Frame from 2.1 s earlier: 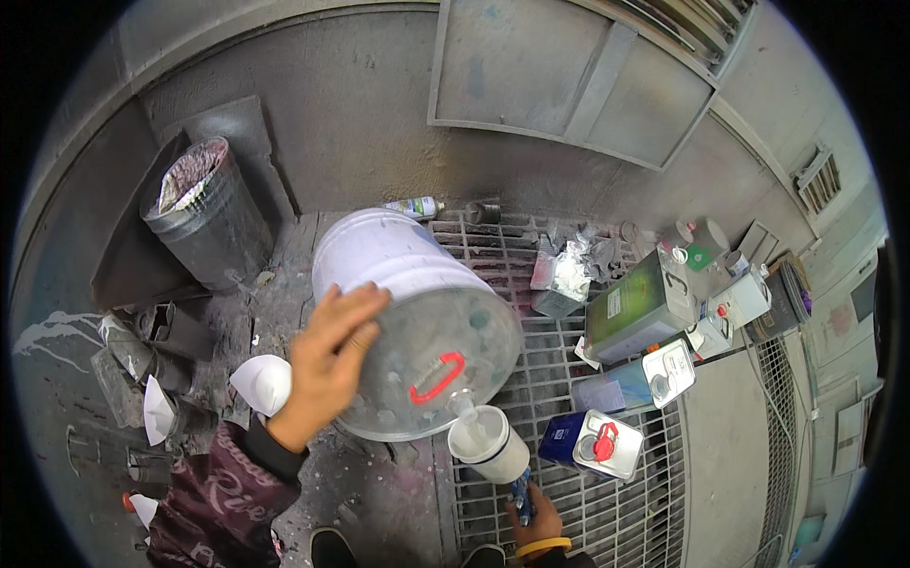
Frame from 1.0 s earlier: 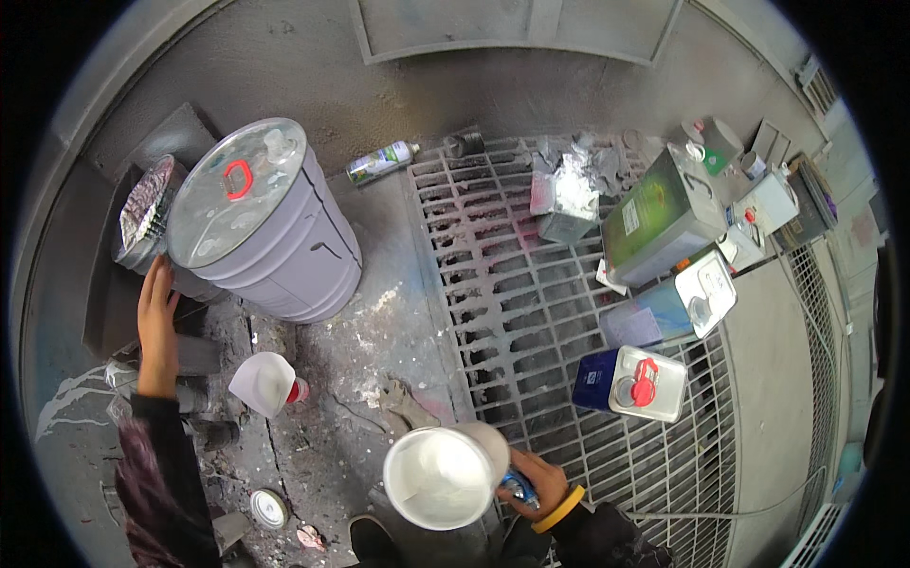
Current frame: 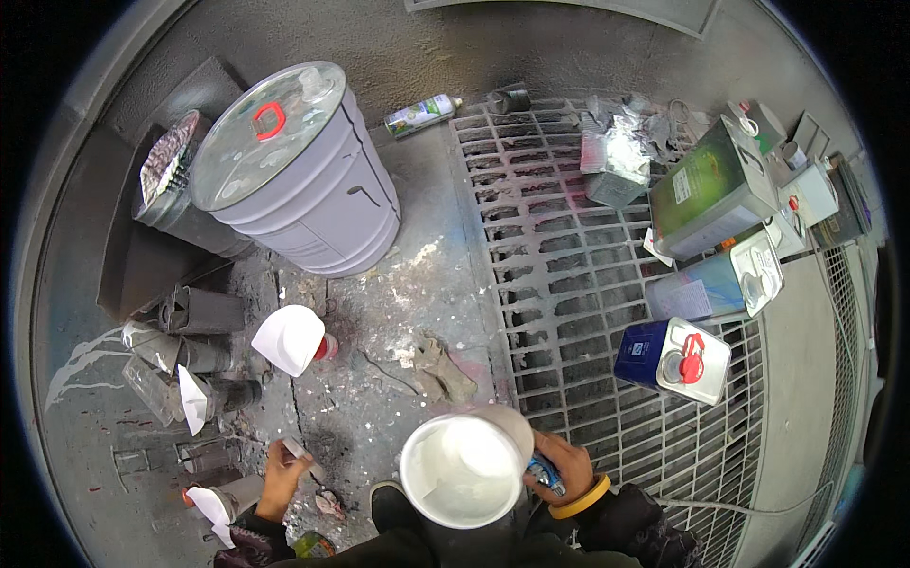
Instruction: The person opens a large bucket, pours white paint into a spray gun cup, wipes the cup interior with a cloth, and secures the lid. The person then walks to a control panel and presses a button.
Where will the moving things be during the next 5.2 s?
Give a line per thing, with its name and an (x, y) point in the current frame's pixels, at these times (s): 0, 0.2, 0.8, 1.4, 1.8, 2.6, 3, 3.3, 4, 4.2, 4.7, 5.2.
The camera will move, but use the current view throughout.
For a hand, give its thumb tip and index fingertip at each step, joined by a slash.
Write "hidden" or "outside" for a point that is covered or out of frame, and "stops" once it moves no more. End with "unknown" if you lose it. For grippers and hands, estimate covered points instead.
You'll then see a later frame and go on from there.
blue spray gun with white cup: (479, 463) (475, 477) (486, 479) (505, 482) (528, 468) (551, 455) (576, 437) (589, 432) (601, 424) (600, 425) (533, 456) (499, 457)
round white cup lid: (303, 460) (299, 445) (276, 476) (250, 520) (214, 526) (202, 567) (235, 537) (236, 496) (221, 499) (219, 500) (259, 439) (415, 516)
left hand: (310, 457)/(294, 439) (251, 430)/(303, 416) (185, 475)/(284, 429) (154, 523)/(332, 424) (135, 512)/(312, 437) (226, 513)/(259, 421) (273, 562)/(321, 399) (324, 476)/(321, 410) (309, 478)/(300, 427) (307, 479)/(300, 424) (191, 407)/(252, 357) outside/(454, 480)
right hand: (517, 478)/(526, 431) (522, 474)/(533, 424) (536, 472)/(561, 417) (528, 492)/(548, 432) (540, 485)/(548, 439) (509, 464)/(520, 415) (512, 464)/(523, 414) (517, 468)/(528, 419) (518, 469)/(531, 420) (519, 470)/(532, 421) (527, 482)/(543, 433) (512, 487)/(528, 433)

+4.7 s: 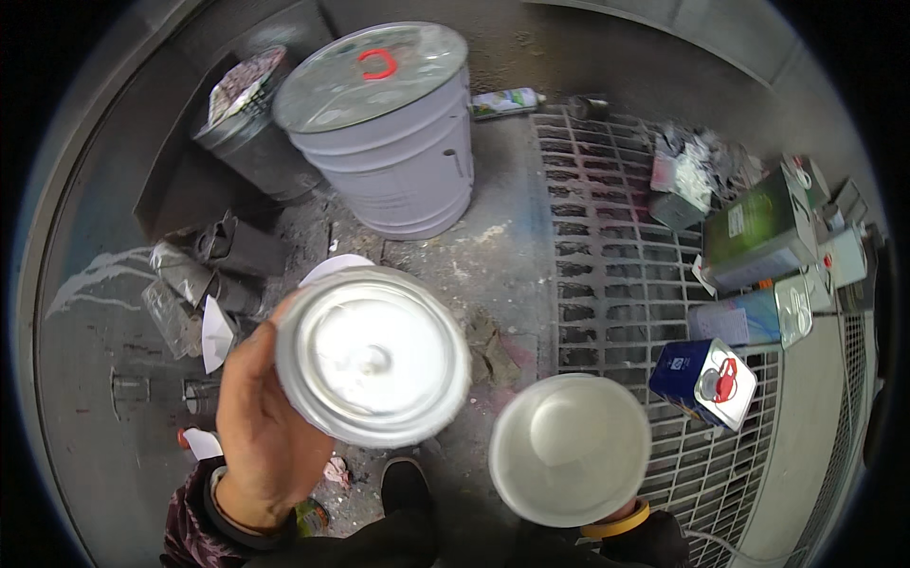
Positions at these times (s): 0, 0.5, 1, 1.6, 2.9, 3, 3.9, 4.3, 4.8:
blue spray gun with white cup: (572, 449) (543, 444) (525, 376) (506, 407) (717, 343) (649, 387) (675, 271) (746, 244) (748, 233)
round white cup lid: (373, 358) (529, 451) (482, 359) (476, 383) (728, 264) (646, 334) (669, 209) (768, 180) (767, 174)
gray air hose: (725, 544) (725, 544) (725, 544) (725, 544) (575, 522) (549, 502) (566, 495) (591, 485) (595, 496)
left hand: (249, 320)/(336, 280) (510, 551)/(573, 434) (533, 394)/(449, 280) (511, 436)/(508, 328) (511, 498)/(501, 484) (490, 497)/(481, 485) (477, 500)/(471, 490) (473, 497)/(468, 482) (472, 491)/(462, 480)
right hand: (561, 475)/(585, 427) (550, 477)/(574, 424) (561, 435)/(598, 379) (532, 475)/(551, 411) (713, 416)/(701, 441) (649, 449)/(657, 469) (681, 339)/(685, 368) (716, 305)/(710, 330) (744, 287)/(729, 302)

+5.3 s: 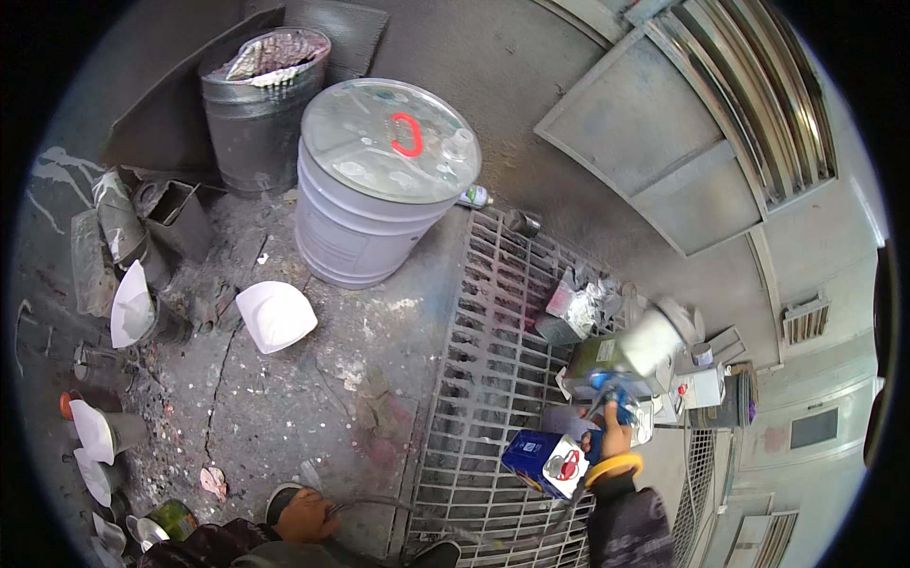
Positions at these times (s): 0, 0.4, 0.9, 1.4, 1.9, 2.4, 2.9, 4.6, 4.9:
blue spray gun with white cup: (640, 355) (625, 358) (669, 344) (668, 330) (661, 345) (656, 348) (633, 351) (652, 418) (591, 405)
round white cup lid: (678, 319) (658, 319) (707, 311) (703, 294) (697, 315) (695, 320) (669, 313) (711, 402) (628, 372)
gray air hose: (448, 524) (439, 522) (469, 510) (469, 499) (462, 499) (531, 488) hidden (440, 514) (383, 505)
left hand: (340, 524)/(329, 512) (343, 524)/(336, 513) (336, 519)/(325, 510) (333, 517)/(323, 508) (329, 514)/(316, 503) (592, 438)/(595, 425) (599, 433)/(592, 428) (386, 491)/(379, 481) (274, 513)/(268, 510)
right hand: (612, 399)/(590, 413) (604, 404)/(592, 415) (639, 382)/(618, 389) (636, 363)/(616, 378) (628, 376)/(609, 390) (618, 380)/(599, 381) (592, 397)/(588, 413) (596, 446)/(569, 447) (579, 456)/(550, 467)

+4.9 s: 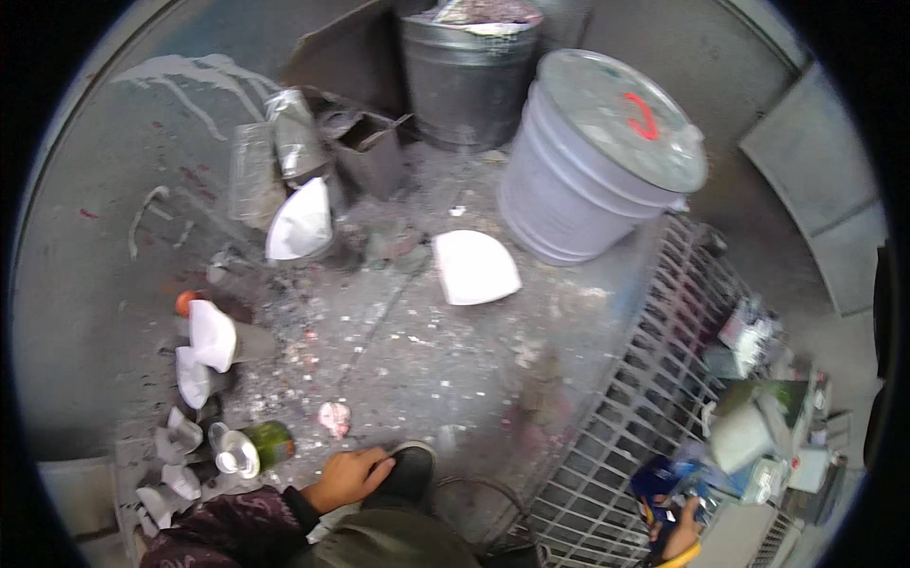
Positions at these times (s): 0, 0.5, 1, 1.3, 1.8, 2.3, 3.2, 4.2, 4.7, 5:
blue spray gun with white cup: (731, 447) (704, 480) (693, 536) (652, 557) (617, 521) (604, 504) (547, 539) (589, 464) (790, 340) (749, 66)
round white cup lid: (772, 423) (748, 459) (706, 528) (665, 536) (717, 531) outside outside (446, 343) (423, 329) (436, 355)
small crumpled pink rag: (334, 419) (335, 421) (741, 470) (803, 525) (758, 516) (737, 544) hidden (514, 435) (433, 378) (385, 396)
gray air hose: (498, 490) (517, 522) hidden hidden hidden hidden hidden hidden (622, 459) (826, 490)
left hand: (389, 466)/(383, 462) (331, 427)/(325, 417) (658, 480)/(672, 462) (716, 531)/(767, 525) (653, 562)/(713, 505) outside/(723, 498) outside/(665, 547) (333, 222)/(521, 263) (361, 269)/(491, 288) (394, 304)/(490, 338)
right hand: (701, 497)/(670, 501) (659, 516)/(649, 514) (661, 509)/(672, 494) (619, 471)/(628, 443) (603, 538)/(645, 506) (584, 540)/(624, 499) (542, 552)/(542, 503) (626, 511)/(645, 471) (750, 433)/(776, 393) (805, 143)/(820, 189)

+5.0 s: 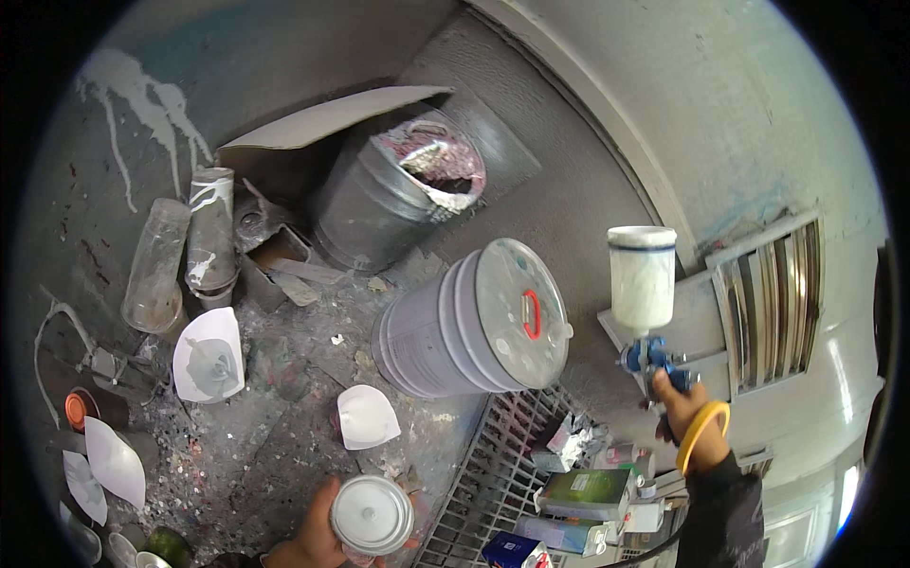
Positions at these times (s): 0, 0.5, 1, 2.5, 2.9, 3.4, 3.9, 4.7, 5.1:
blue spray gun with white cup: (644, 304) (554, 193) (547, 176) (612, 463) (571, 493) (412, 538) (417, 540) (456, 530) (587, 485)
round white cup lid: (371, 514) (305, 509) (285, 495) (253, 475) stops
small crumpled pink rag: (361, 558) (317, 550) (301, 535) (306, 540) (385, 508) (412, 494) (416, 497) outside (351, 529)
gray air hose: (647, 555) (599, 507) (589, 500) outside outside hidden hidden outside outside
left hand: (327, 472)/(397, 489) (266, 478)/(329, 488) (246, 477)/(292, 481) (324, 544)/(329, 526) (413, 509)/(418, 500) (442, 513)/(449, 495) (442, 528)/(431, 522) outside (381, 540)/(369, 525)
right hand: (658, 374)/(657, 394) (597, 244)/(624, 244) (606, 238)/(614, 217) (573, 488)/(567, 494) (532, 537)/(529, 529) outside/(447, 548) outside/(465, 542) (491, 545)/(515, 523) (544, 521)/(537, 520)

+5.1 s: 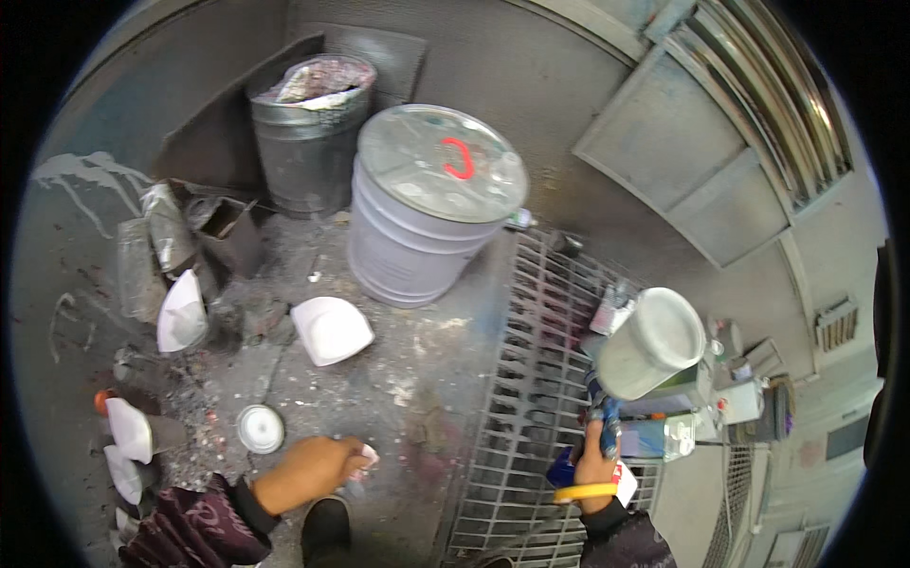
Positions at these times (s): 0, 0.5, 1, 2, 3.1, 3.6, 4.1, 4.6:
large lavender metal drum with red handle: (431, 204) (431, 204) (458, 206) (506, 333) (523, 332) (438, 207) (427, 212) (427, 212)
blue spray gun with white cup: (638, 359) (695, 393) (574, 421) (496, 482) (533, 455) (496, 475) (530, 478) (543, 486)
small crumpled pink rag: (361, 466) (355, 439) (355, 439) (355, 439) (355, 439) (355, 439) (355, 439) (385, 447)
gray air hose: (526, 537) (525, 526) (522, 553) hidden hidden hidden (479, 566) outside
left hand: (372, 466)/(364, 453) (357, 157)/(337, 156) (389, 141)/(388, 133) (496, 426)/(528, 421) (495, 340)/(500, 308) (381, 140)/(374, 130) (351, 254)/(347, 236) (373, 439)/(368, 443)
right hand: (593, 418)/(587, 420) (645, 431)/(625, 440) (550, 480)/(556, 466) (507, 531)/(517, 522) (531, 504)/(549, 486) (504, 502)/(518, 472) (498, 511)/(501, 491) (505, 527)/(507, 507)

